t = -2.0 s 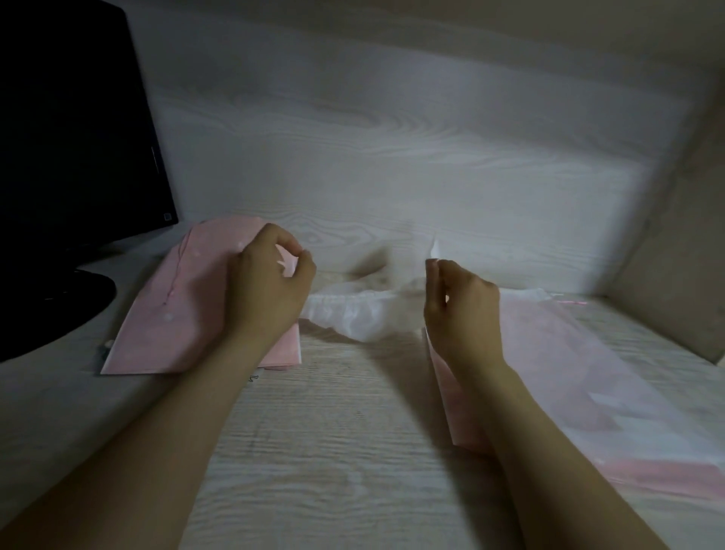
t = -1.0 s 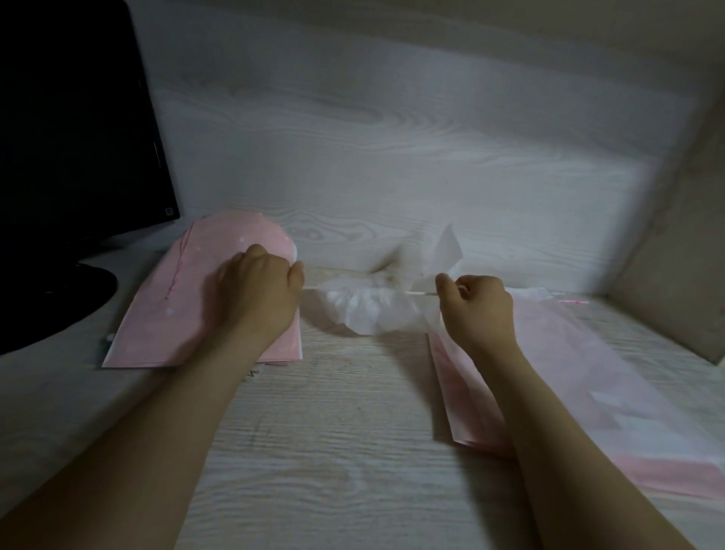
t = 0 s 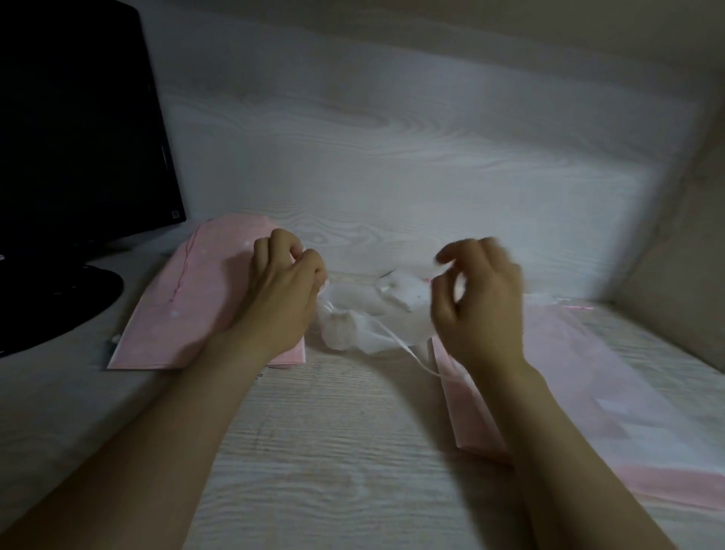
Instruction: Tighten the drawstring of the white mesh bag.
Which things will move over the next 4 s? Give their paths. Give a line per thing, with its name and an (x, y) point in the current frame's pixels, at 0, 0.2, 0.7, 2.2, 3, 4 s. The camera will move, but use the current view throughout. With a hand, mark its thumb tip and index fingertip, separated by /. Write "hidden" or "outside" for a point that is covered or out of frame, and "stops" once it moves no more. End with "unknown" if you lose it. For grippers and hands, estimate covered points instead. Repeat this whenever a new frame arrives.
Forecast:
white mesh drawstring bag: (379, 312) (367, 309) (360, 309) (371, 339) (376, 344) (378, 349)
left hand: (307, 282)/(311, 283) (304, 273)/(307, 276) (316, 259)/(288, 291) (362, 284)/(374, 273) (381, 304)/(388, 310) (392, 320)/(395, 334)
right hand: (445, 277)/(436, 263) (362, 318)/(387, 352) (358, 343)/(363, 350) (397, 321)/(377, 324) (413, 294)/(409, 291) (438, 265)/(432, 227)

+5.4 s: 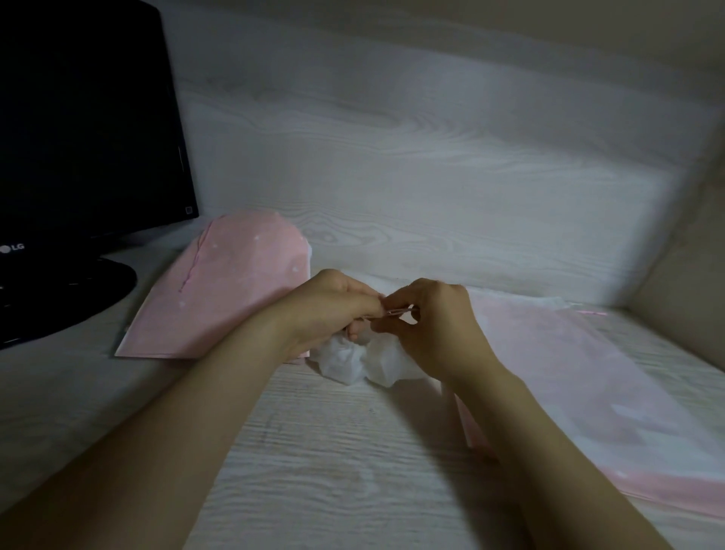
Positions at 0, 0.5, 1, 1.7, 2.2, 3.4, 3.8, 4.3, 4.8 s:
white mesh drawstring bag: (379, 346) (373, 335) (387, 326) (379, 318) (375, 321) (384, 312) (384, 321) (389, 326) (394, 333)
left hand: (388, 312)/(389, 317) (377, 316)/(363, 285) (385, 300)/(396, 299) (344, 230)/(338, 251) (350, 275)/(347, 288) (376, 322)/(362, 332) (398, 297)/(371, 322) (382, 263)/(378, 291) (383, 282)/(391, 302)
right hand: (374, 322)/(376, 309) (396, 306)/(383, 317) (395, 291)/(388, 310) (408, 291)/(401, 305) (399, 292)/(397, 313) (390, 313)/(412, 329) (387, 315)/(410, 329) (386, 316)/(407, 330) (392, 289)/(389, 296)

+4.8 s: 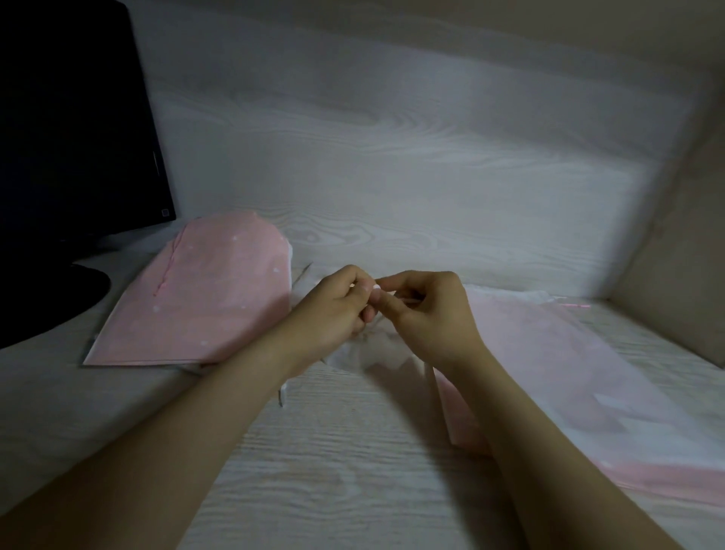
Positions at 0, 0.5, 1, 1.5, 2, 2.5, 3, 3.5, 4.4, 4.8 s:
white mesh drawstring bag: (376, 331) (382, 332) (388, 326) (395, 319) (370, 334) (366, 338) (363, 339) (366, 326) (365, 318) (362, 316)
left hand: (364, 280)/(373, 299) (374, 297)/(373, 309) (378, 316)/(383, 331) (379, 312)/(386, 330) (361, 305)/(376, 318) (376, 302)/(381, 314) (362, 325)/(357, 332) (355, 306)/(363, 296) (354, 225)/(343, 258) (322, 247)/(306, 261)
right hand: (372, 286)/(370, 293) (388, 285)/(383, 295) (403, 280)/(395, 274) (437, 251)/(427, 235) (376, 300)/(372, 277) (360, 314)/(366, 301) (386, 315)/(365, 318) (375, 303)/(366, 315) (389, 291)/(382, 304) (389, 299)/(387, 301)

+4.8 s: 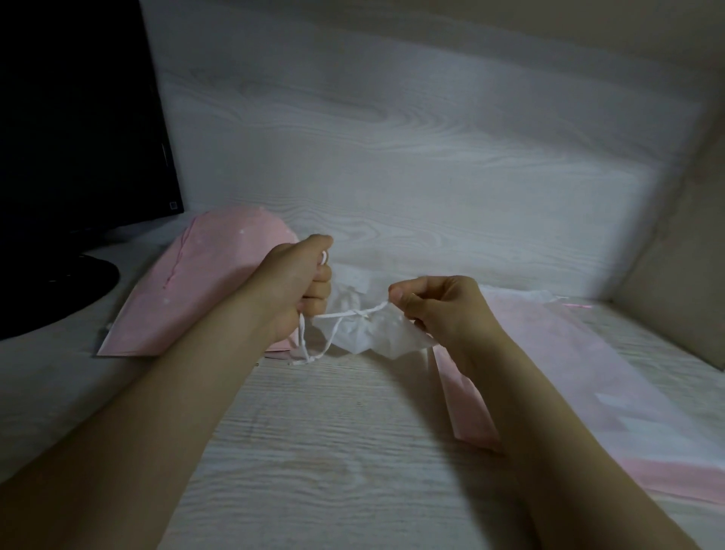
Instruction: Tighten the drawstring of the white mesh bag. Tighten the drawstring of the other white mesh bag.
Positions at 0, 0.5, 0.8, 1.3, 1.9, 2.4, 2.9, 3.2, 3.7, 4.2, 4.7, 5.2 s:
white mesh drawstring bag: (368, 312) (368, 312) (377, 310) (381, 286) (432, 246) (331, 275) (249, 292) (228, 283) (218, 293) (208, 296) (198, 296) (198, 296)
white mesh drawstring bag: (569, 376) (569, 376) (569, 376) (569, 376) (569, 376) (569, 376) (569, 376) (569, 376) (569, 376) (569, 376) (556, 367) (549, 354)
left hand: (330, 243)/(315, 257) (335, 293)/(325, 282) (341, 297)/(346, 274) (354, 301)/(353, 268) (378, 191)/(373, 196) (261, 108)/(268, 136) (158, 194)/(180, 180) (165, 167)/(153, 158) (258, 270)/(240, 233) (263, 264)/(247, 263) (391, 318)/(388, 327) (394, 324)/(405, 319)
right hand: (395, 295)/(393, 297) (409, 297)/(397, 287) (419, 284)/(407, 274) (437, 267)/(419, 234) (523, 215)/(579, 170) (465, 225)/(496, 175) (319, 281)/(343, 235) (318, 284)/(306, 241) (318, 294)/(302, 270) (334, 288)/(324, 271) (452, 339)/(459, 326) (485, 307)/(475, 288)

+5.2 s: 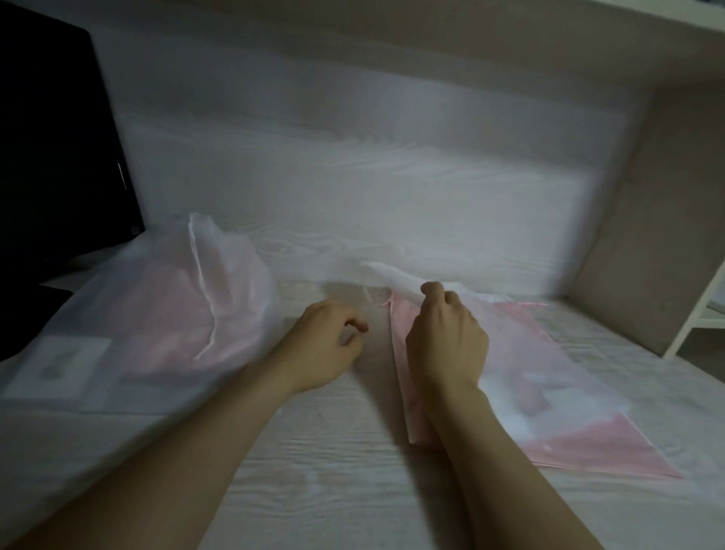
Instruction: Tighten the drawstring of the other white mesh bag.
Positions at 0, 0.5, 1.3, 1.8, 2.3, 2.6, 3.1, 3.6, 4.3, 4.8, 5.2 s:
white mesh drawstring bag: (498, 354) (388, 301) (374, 312) (361, 313) (381, 294) (380, 291) (372, 290) (372, 297) (374, 312) (364, 314) (366, 318)
left hand: (355, 335)/(366, 329) (313, 273)/(308, 266) (307, 293)/(336, 275) (342, 285)/(323, 282) (315, 287)/(325, 267) (332, 285)/(314, 269) (284, 300)/(284, 266) (258, 280)/(270, 302) (264, 269)/(265, 274) (231, 267)/(238, 275) (287, 271)/(282, 273)
right hand: (437, 314)/(428, 296) (408, 319)/(400, 289) (455, 317)/(456, 294) (352, 352)/(368, 305) (458, 324)/(477, 278) (454, 279)/(477, 281) (464, 298)/(453, 323) (456, 325)/(478, 325) (443, 319)/(437, 300) (447, 297)/(444, 285) (428, 304)/(442, 353)

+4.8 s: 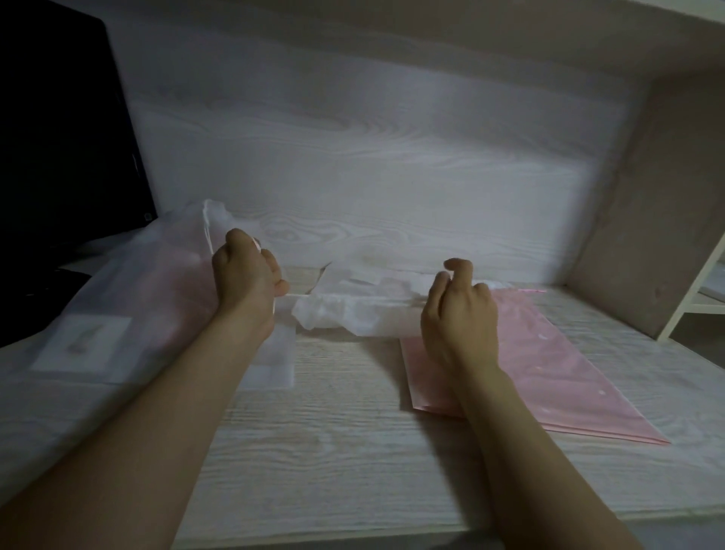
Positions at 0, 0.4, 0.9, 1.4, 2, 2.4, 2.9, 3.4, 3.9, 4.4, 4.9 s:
white mesh drawstring bag: (368, 301) (368, 305) (375, 307) (368, 307) (361, 309) (365, 311) (361, 315) (363, 314) (366, 321) (365, 322) (371, 317)
left hand: (245, 249)/(252, 256) (298, 252)/(293, 254) (284, 256)/(270, 289) (301, 278)/(295, 296) (316, 260)/(323, 272) (351, 285)/(351, 254) (345, 305)/(367, 290) (367, 330)/(381, 293) (371, 344)/(380, 282) (372, 347)/(395, 262) (370, 309)/(372, 321)
right hand: (450, 278)/(447, 267) (431, 286)/(445, 331) (478, 308)/(473, 324) (440, 295)/(414, 294) (400, 322)/(393, 319) (395, 318)/(394, 312) (403, 308)/(396, 307) (391, 288)/(388, 307) (394, 307)/(392, 308) (386, 311)/(404, 302) (429, 294)/(431, 292)

